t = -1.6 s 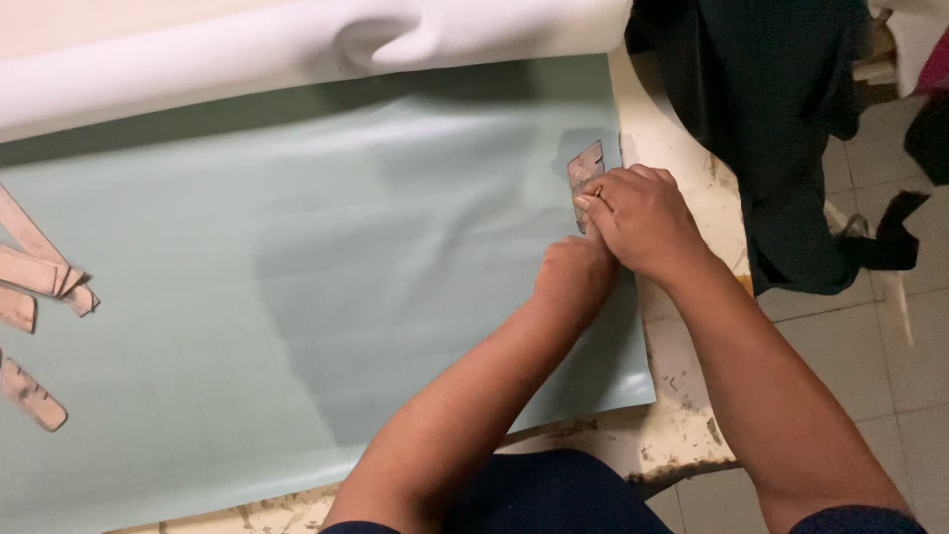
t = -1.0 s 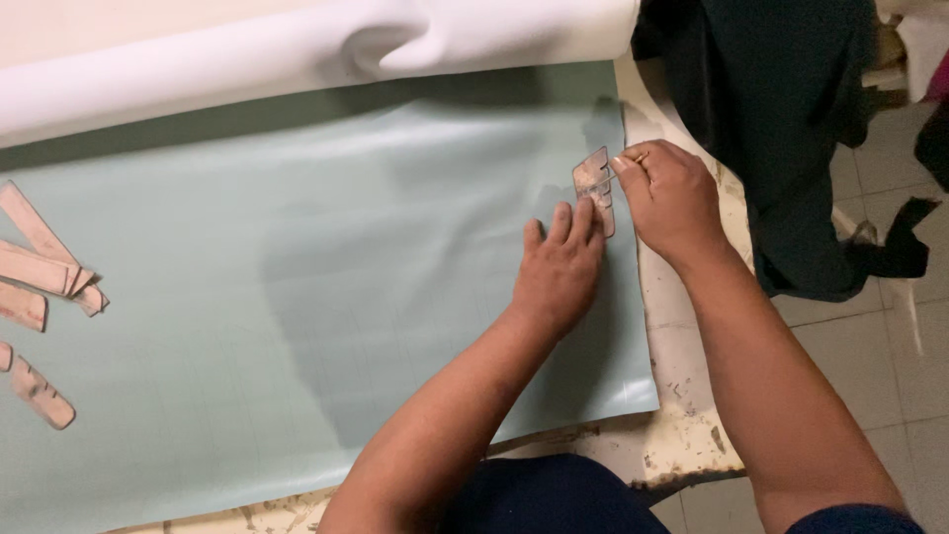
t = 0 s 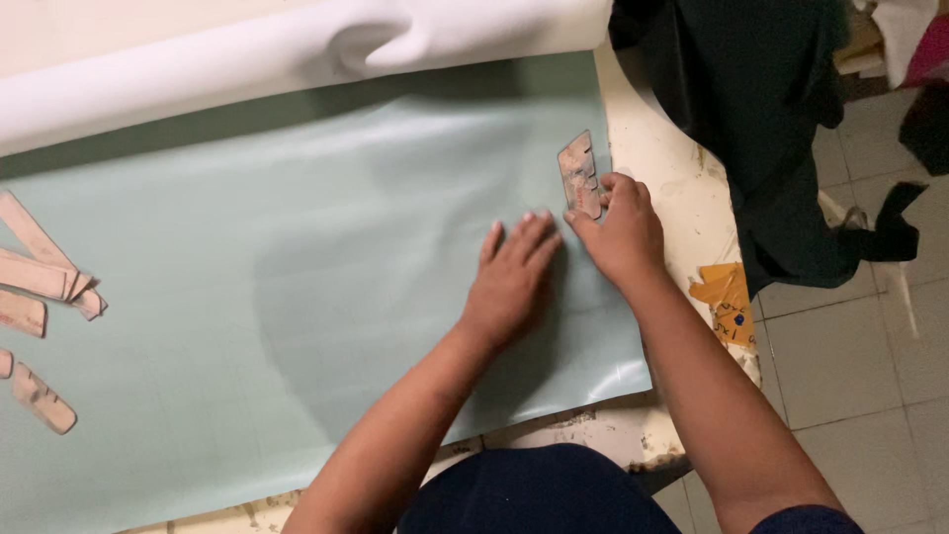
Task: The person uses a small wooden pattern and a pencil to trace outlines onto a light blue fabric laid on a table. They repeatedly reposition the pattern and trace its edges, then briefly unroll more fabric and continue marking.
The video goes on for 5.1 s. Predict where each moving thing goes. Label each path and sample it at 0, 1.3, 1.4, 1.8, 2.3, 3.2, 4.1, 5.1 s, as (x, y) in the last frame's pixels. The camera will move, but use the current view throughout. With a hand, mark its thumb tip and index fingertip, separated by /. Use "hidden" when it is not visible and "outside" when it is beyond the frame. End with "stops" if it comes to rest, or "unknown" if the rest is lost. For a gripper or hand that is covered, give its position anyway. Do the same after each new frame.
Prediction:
small notched wooden pattern: (580, 175) (539, 193) (539, 192) (536, 196) (534, 196) (538, 194) stops
thin gold pencil: hidden hidden hidden hidden hidden hidden (556, 192) (546, 171)
left hand: (541, 273)/(559, 232) (530, 231)/(522, 189) (530, 233)/(520, 191) (529, 236)/(516, 192) (525, 232)/(516, 193) (531, 232)/(519, 191) (572, 265)/(563, 239) (577, 261)/(553, 214)
right hand: (571, 215)/(608, 181) (579, 229)/(559, 195) (581, 230)/(562, 192) (572, 234)/(557, 198) (578, 233)/(555, 198) (579, 236)/(558, 202) (540, 205)/(547, 205) (533, 184)/(536, 180)

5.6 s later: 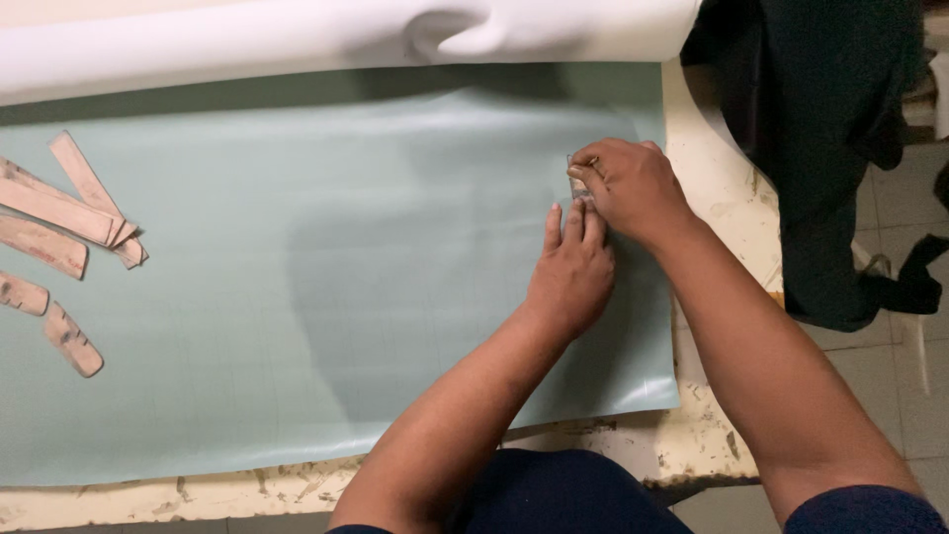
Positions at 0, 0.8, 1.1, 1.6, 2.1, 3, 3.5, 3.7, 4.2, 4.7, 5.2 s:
small notched wooden pattern: (581, 193) (591, 198) (588, 200) (587, 198) (589, 196) (588, 199) (586, 198) (557, 201) (547, 200) stops
thin gold pencil: (590, 162) (604, 143) (631, 157) (630, 230) (605, 241) (622, 193) (639, 201) (604, 210) (584, 225) stops
left hand: (600, 256)/(593, 231) (566, 234)/(586, 215) (570, 231)/(582, 221) (575, 232)/(584, 215) (578, 228)/(585, 212) (573, 234)/(582, 216) (569, 235)/(567, 189) (539, 223)/(539, 175) (518, 227)/(524, 197) (526, 235)/(522, 201) (526, 234)/(522, 200)
right hand: (576, 170)/(577, 168) (590, 149)/(592, 146) (613, 162)/(614, 157) (614, 231)/(615, 226) (588, 241)/(591, 233) (606, 189)/(606, 187) (625, 204)/(612, 198) (601, 221)/(585, 208) (592, 237)/(568, 204) stops

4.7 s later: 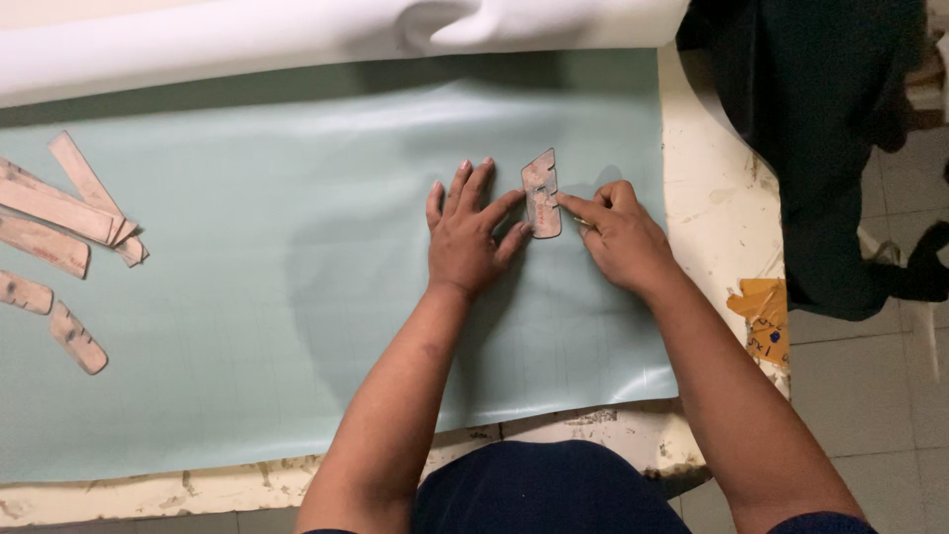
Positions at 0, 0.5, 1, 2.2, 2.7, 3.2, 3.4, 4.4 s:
thin gold pencil: (581, 223) (581, 223) (583, 223) (588, 153) (545, 187) (549, 144) (572, 131) (588, 158)
left hand: (525, 227)/(520, 194) (525, 226)/(520, 192) (525, 227)/(521, 193) (565, 258)/(551, 222) (569, 257)/(561, 243) (543, 236)/(553, 229) (547, 232)/(549, 219) (545, 237)/(549, 212)
right hand: (588, 233)/(562, 200) (587, 233)/(562, 201) (585, 232)/(560, 201) (570, 173)/(571, 171) (532, 200)/(539, 197) (537, 154)/(543, 154) (557, 140)/(562, 140) (572, 165)/(575, 161)

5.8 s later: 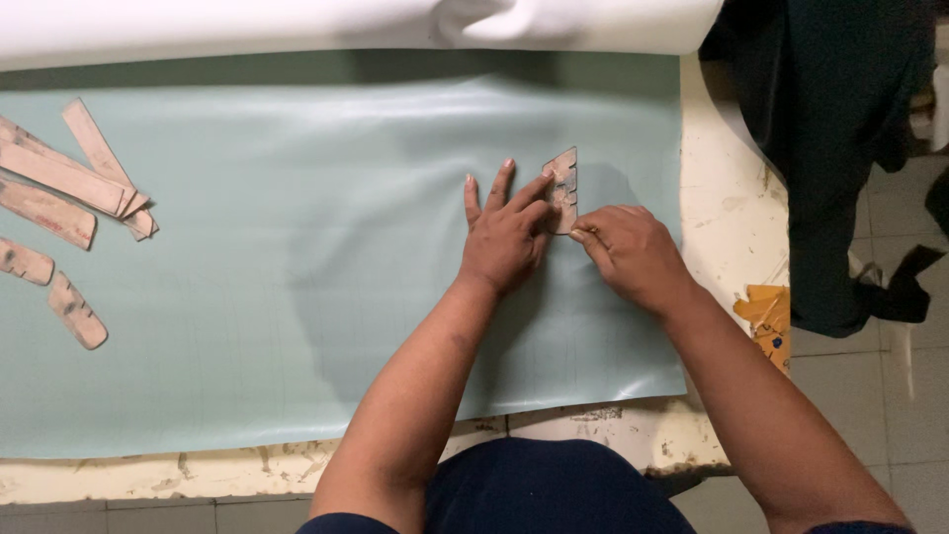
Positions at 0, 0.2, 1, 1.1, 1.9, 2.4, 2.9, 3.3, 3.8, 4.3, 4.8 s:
thin gold pencil: (587, 230) (576, 228) (602, 177) (598, 178) (636, 299) (634, 287) (527, 366) (607, 341) (612, 321) (664, 268) (668, 231)
left hand: (546, 224)/(549, 216) (551, 220)/(551, 211) (554, 233)/(541, 221) (554, 232)/(540, 221) (534, 230)/(539, 203) (452, 373)/(441, 333) (436, 377)/(440, 342) (420, 386)/(434, 356) (417, 378)/(428, 368) (415, 379)/(420, 358) (445, 284)/(446, 248)
right hand: (574, 235)/(581, 230) (562, 233)/(567, 227) (586, 178)/(587, 177) (580, 180)/(583, 177) (636, 302)/(636, 272) (640, 291)/(635, 264) (537, 361)/(529, 338) (601, 343)/(612, 319) (611, 324)/(619, 298) (686, 246)/(650, 254) (646, 224)/(651, 217)

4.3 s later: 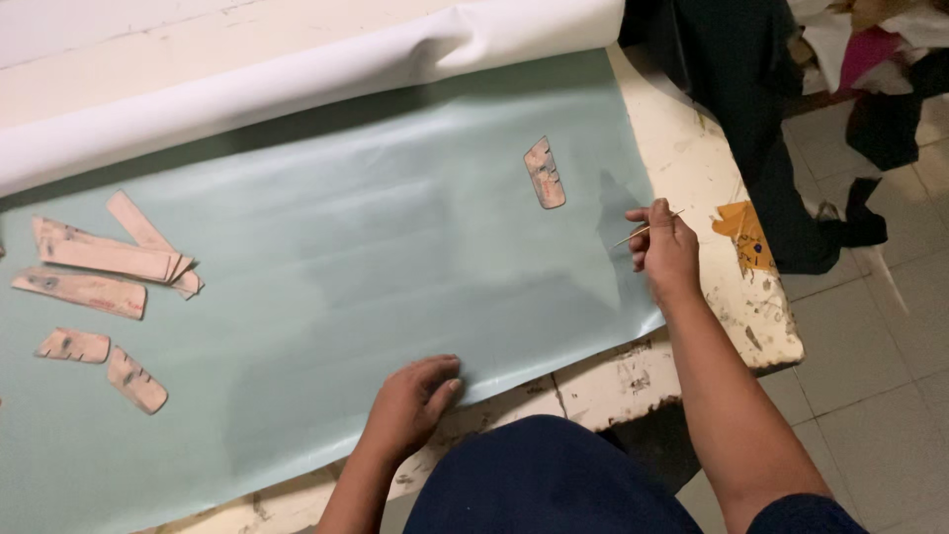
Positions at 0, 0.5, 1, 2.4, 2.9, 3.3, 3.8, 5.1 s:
small notched wooden pattern: (544, 174) (544, 174) (536, 163) (485, 161) stops
thin gold pencil: (647, 228) (639, 196) (614, 161) (647, 151) (644, 153) (676, 228) (670, 291) (643, 305)
left hand: (455, 382)/(454, 364) (461, 288)/(454, 256) (556, 270)/(562, 223) (514, 254)/(511, 213) (513, 253)/(511, 213) (509, 250)/(509, 211) (500, 243)/(501, 205) (508, 245)/(508, 207)
right hand: (658, 203)/(631, 220) (619, 195)/(622, 189) (586, 162)/(592, 158) (625, 151)/(632, 148) (623, 153)/(628, 150) (651, 227)/(657, 221) (647, 289)/(654, 283) (619, 304)/(624, 300)

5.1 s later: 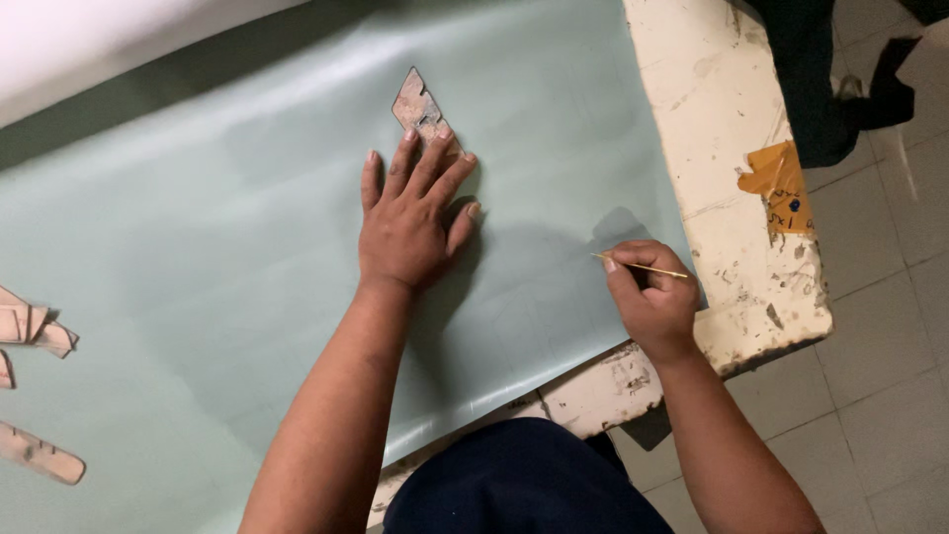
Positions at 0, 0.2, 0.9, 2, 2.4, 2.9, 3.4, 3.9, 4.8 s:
thin gold pencil: (641, 266) (631, 267) (633, 282) (666, 274) (597, 285) (596, 285) (596, 300) (560, 311) (564, 320)
left hand: (475, 208)/(469, 158) (473, 206)/(465, 157) (469, 206)/(459, 156) (465, 206)/(458, 156) (468, 204)/(462, 155) (473, 203)/(466, 155) (458, 198)/(468, 155) stops
right hand: (612, 264)/(618, 261) (604, 265)/(607, 259) (607, 279)/(611, 276) (631, 267)/(634, 262) (567, 282)/(572, 277) (568, 284)/(571, 279) (573, 297)/(575, 294) (535, 310)/(535, 304) (543, 319)/(541, 314)

